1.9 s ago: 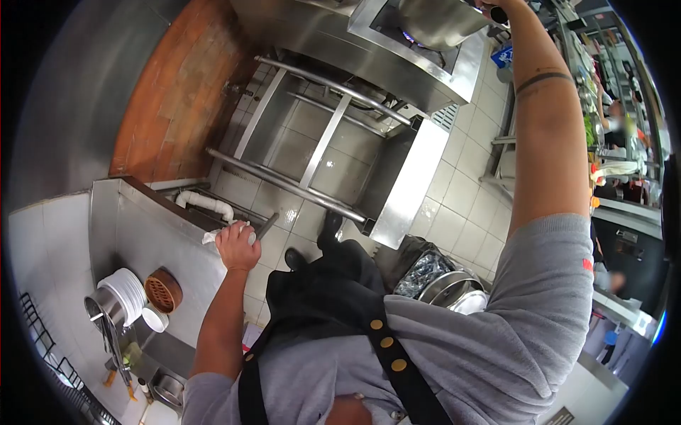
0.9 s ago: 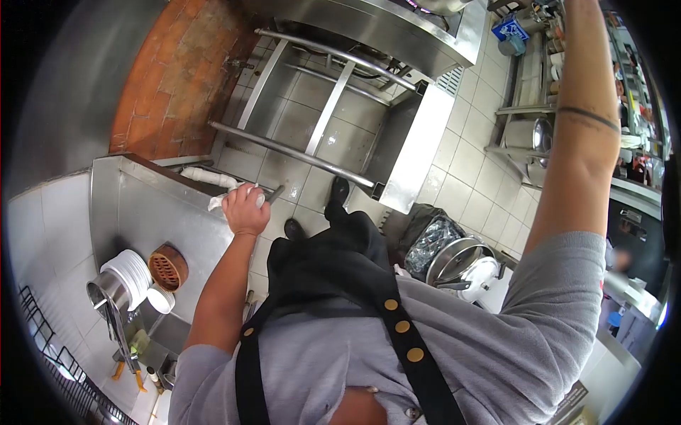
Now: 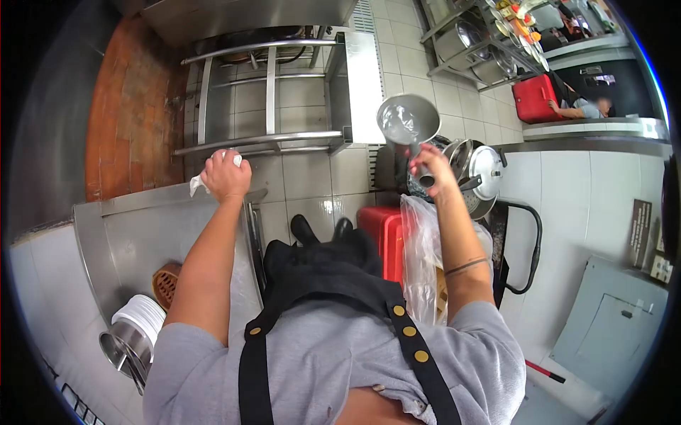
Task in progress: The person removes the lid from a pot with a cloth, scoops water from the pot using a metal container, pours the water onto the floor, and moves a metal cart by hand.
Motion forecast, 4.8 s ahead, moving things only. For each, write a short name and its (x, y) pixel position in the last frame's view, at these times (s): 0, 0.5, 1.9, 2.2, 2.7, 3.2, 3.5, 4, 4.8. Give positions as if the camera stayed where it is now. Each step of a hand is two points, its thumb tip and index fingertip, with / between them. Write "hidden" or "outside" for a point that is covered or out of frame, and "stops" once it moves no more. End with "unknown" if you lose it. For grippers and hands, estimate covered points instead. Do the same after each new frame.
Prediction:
metal saucepan scoop with long handle: (410, 121) (394, 151) (402, 153) (406, 151) (405, 139) (405, 126) (402, 128) (392, 105) (387, 17)
right hand: (417, 157)/(420, 144) (396, 183)/(402, 170) (403, 186)/(410, 172) (406, 185)/(413, 171) (406, 172)/(413, 159) (406, 159)/(415, 146) (405, 161)/(412, 148) (396, 132)/(404, 123) (385, 32)/(391, 29)

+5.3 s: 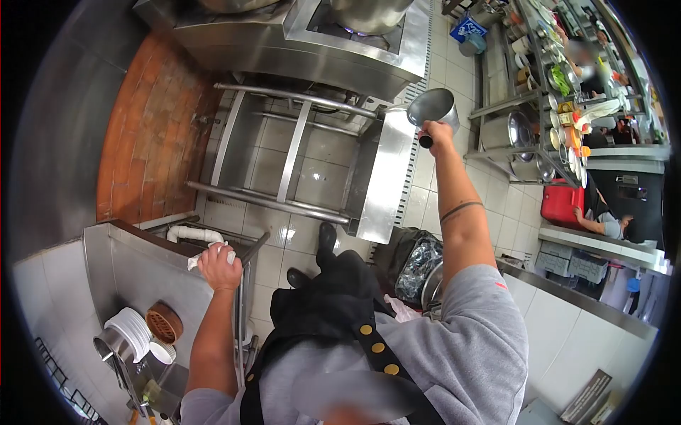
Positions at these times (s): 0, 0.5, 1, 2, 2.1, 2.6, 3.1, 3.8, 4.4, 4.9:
metal saucepan scoop with long handle: (433, 110) (434, 101) (432, 96) (447, 102) (453, 97) (416, 106) (152, 275) (152, 295) stops
white cloth: (202, 258) (202, 258) (200, 259) (200, 259) (200, 259) (199, 260) (243, 269) (274, 291) (218, 176) (222, 159)
left hand: (234, 260)/(231, 251) (233, 259)/(230, 250) (233, 259)/(230, 250) (233, 260)/(230, 252) (233, 261)/(230, 252) (234, 261)/(229, 251) (249, 289)/(251, 280) (277, 298)/(269, 282) (209, 168)/(207, 171) (224, 151)/(221, 157)
right hand: (423, 127)/(426, 123) (424, 118)/(427, 115) (422, 115)/(427, 111) (431, 132)/(444, 120) (437, 131)/(452, 115) (404, 163)/(420, 140) (193, 327)/(176, 305) (317, 273)/(319, 258) (411, 292)/(416, 286) (385, 320)/(390, 312)

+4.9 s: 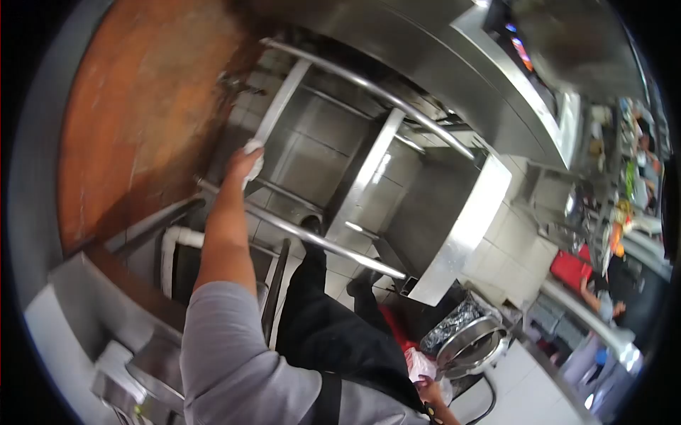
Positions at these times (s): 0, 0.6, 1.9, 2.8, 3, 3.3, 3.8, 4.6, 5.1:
metal saucepan scoop with long handle: (158, 370) (158, 370) (158, 370) (158, 370) (158, 370) (158, 370) (158, 370) outside hidden
white cloth: (253, 159) (266, 193) (356, 298) (466, 286) (472, 286) (493, 328) outside outside (256, 389)
stainless steel shelf cart: (362, 183) (373, 190) (406, 232) (433, 222) (440, 223) (435, 228) stops
left hand: (259, 149)/(252, 153) (278, 187)/(272, 182) (377, 291)/(367, 275) (472, 288)/(471, 279) (479, 284)/(476, 277) (497, 332)/(496, 320) outside outside (260, 392)/(246, 388)
right hand: (413, 384)/(418, 376) (413, 386)/(421, 377) (446, 376)/(450, 366) (447, 374)/(453, 364) (445, 379)/(451, 369) (443, 376)/(448, 364) (386, 424)/(382, 414) outside unknown

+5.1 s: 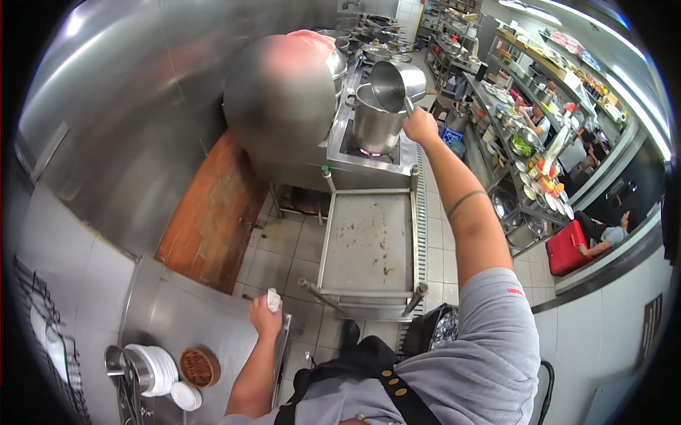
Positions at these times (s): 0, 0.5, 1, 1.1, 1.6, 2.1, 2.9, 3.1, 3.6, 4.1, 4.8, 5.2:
metal saucepan scoop with long handle: (397, 85) (384, 96) (381, 100) (377, 96) (377, 100) (387, 98) (374, 166) (357, 243) (382, 253) (353, 286) (367, 337) (391, 325)
white cloth: (273, 301) (277, 297) (276, 297) (275, 296) (276, 297) (276, 297) (279, 298) (279, 298) (280, 299) (277, 299) (283, 323) (284, 323)
left hand: (276, 308)/(268, 300) (282, 302)/(273, 296) (282, 301)/(271, 296) (282, 301)/(271, 295) (283, 301)/(272, 295) (282, 301)/(272, 294) (284, 303)/(274, 296) (284, 304)/(275, 297) (284, 303)/(275, 298) (283, 302)/(272, 297) (287, 340)/(287, 322) (288, 340)/(288, 322)
right hand: (403, 121)/(413, 117) (392, 107)/(393, 106) (380, 90)/(389, 88) (381, 87)/(392, 85) (385, 81)/(388, 78) (402, 66)/(407, 61) (416, 186)/(432, 180) (389, 250)/(403, 243) (402, 258)/(415, 254) (387, 311)/(405, 307) (396, 338)/(407, 333) (405, 331)/(415, 329)

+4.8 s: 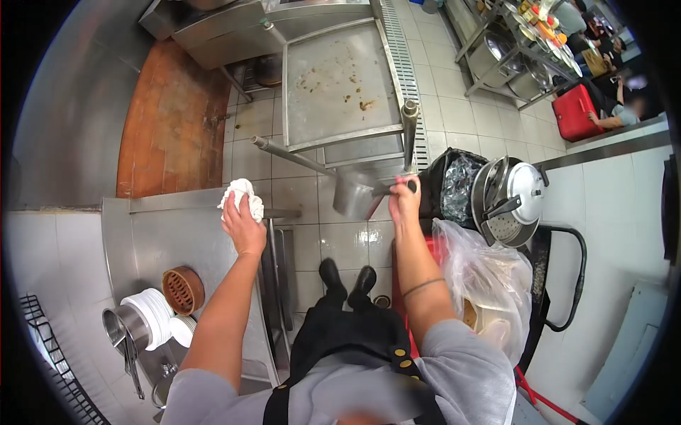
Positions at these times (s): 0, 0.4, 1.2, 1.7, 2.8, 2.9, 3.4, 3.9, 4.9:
metal saucepan scoop with long handle: (358, 194) (384, 174) (370, 190) (373, 221) (401, 270) (401, 285) (407, 327) (403, 347) (417, 318)
white cloth: (242, 199) (243, 198) (243, 199) (243, 198) (247, 200) (248, 201) (246, 280) (244, 344) (239, 321)
left hand: (254, 220)/(245, 196) (255, 219)/(247, 195) (254, 216)/(246, 195) (256, 218)/(246, 195) (255, 217)/(247, 195) (255, 218)/(247, 197) (257, 284)/(244, 277) (256, 348)/(248, 340) (247, 323)/(235, 323)
right hand: (392, 188)/(406, 180) (402, 177)/(414, 173) (395, 178)/(404, 171) (373, 238)/(378, 233) (395, 292)/(401, 286) (394, 306)/(400, 301) (385, 347)/(390, 342) (381, 360)/(388, 354) (419, 332)/(427, 325)

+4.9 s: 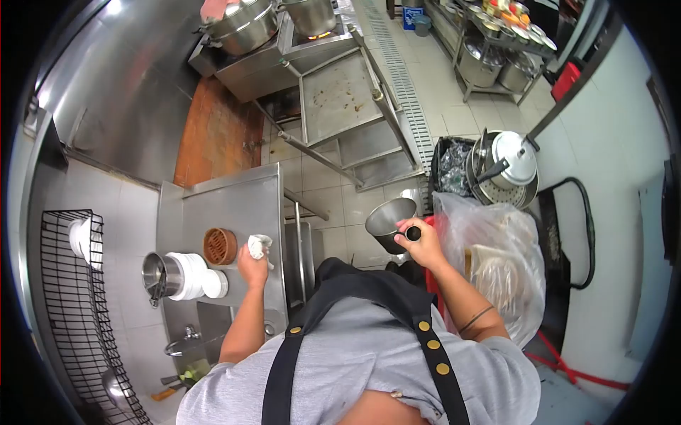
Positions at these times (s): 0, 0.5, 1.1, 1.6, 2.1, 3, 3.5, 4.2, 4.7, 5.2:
metal saucepan scoop with long handle: (392, 223) (388, 167) (384, 102) (370, 34) outside outside outside outside (215, 90) (181, 140)
white cloth: (259, 246) (251, 209) (237, 180) (231, 184) (242, 220) (318, 298) (290, 284) (289, 269) (299, 283) (92, 313)
left hand: (264, 249)/(255, 248) (255, 209)/(248, 211) (238, 183)/(233, 177) (233, 186)/(228, 182) (248, 221)/(240, 219) (324, 296)/(313, 300) (303, 275)/(292, 284) (300, 263)/(291, 270) (306, 278)/(297, 283) (95, 308)/(84, 312)
right hand: (397, 238)/(403, 232) (409, 151)/(418, 151) (436, 79)/(443, 82) (418, 7)/(421, 7) outside outside outside outside (212, 67)/(208, 58) (190, 112)/(188, 102)

